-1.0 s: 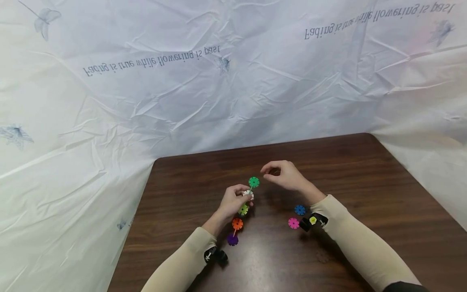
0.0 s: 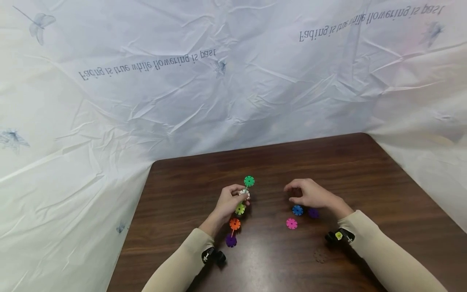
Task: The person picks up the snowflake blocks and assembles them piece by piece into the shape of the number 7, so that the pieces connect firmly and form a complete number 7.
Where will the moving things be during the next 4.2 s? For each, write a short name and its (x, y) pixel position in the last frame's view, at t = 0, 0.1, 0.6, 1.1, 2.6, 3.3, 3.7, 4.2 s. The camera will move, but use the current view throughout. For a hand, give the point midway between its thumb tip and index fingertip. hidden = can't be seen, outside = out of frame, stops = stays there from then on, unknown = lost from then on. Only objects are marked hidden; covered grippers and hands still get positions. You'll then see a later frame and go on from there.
blue snowflake block: (298, 210) (298, 210) (298, 210) (297, 208) (282, 191) (269, 185) (264, 184) (263, 184)
right hand: (289, 197) (290, 200) (293, 209) (295, 211) (282, 195) (268, 188) (263, 187) (263, 186)

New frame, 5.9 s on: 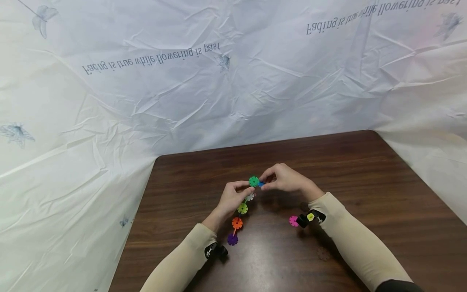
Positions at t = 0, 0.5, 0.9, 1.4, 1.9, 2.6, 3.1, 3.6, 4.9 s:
right hand: (262, 187) (262, 190) (263, 191) (263, 192) (265, 190) (274, 189) (284, 201) (290, 211) (294, 226)

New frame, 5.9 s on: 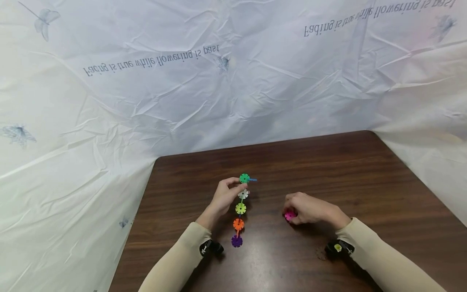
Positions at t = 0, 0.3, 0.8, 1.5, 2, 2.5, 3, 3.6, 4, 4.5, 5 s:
multicolored snowflake block chain: (241, 208) (241, 209) (242, 210) (240, 209) (241, 210) (242, 210) (243, 210) (244, 212) (249, 215) stops
pink snowflake block: (290, 215) (286, 209) (280, 200) (272, 189) (267, 186) (265, 184) (265, 183) (263, 183) stops
right hand: (289, 220) (285, 213) (279, 203) (271, 193) (267, 188) (265, 187) (264, 186) (263, 186) stops

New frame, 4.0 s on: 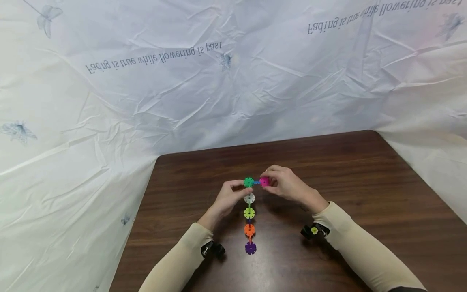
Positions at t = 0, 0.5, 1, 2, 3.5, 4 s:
pink snowflake block: (264, 182) (264, 183) (263, 184) (262, 184) (258, 187) (256, 189)
right hand: (265, 185) (264, 186) (264, 188) (263, 186) (301, 198) (301, 203)

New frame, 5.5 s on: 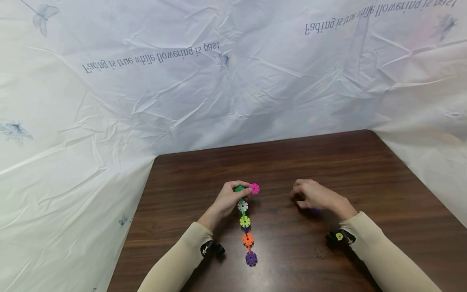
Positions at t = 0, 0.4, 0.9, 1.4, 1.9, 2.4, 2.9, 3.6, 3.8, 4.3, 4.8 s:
brown snowflake block: (298, 197) (291, 194) (280, 189) (272, 187) (266, 186) (265, 185) (264, 186) (262, 186) (262, 187) stops
right hand: (296, 202) (289, 198) (278, 193) (270, 191) (265, 191) (264, 191) (263, 190) (262, 191) stops

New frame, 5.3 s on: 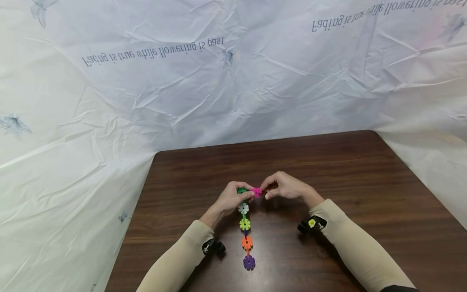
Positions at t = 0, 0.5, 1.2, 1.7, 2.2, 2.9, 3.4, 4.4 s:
brown snowflake block: (323, 253) (323, 253) (323, 253) (323, 253) (323, 253) (323, 253) (323, 253) (314, 239)
right hand: (264, 197) (266, 193) (281, 194) (294, 205) (306, 221) (313, 238) (317, 245) (315, 239)

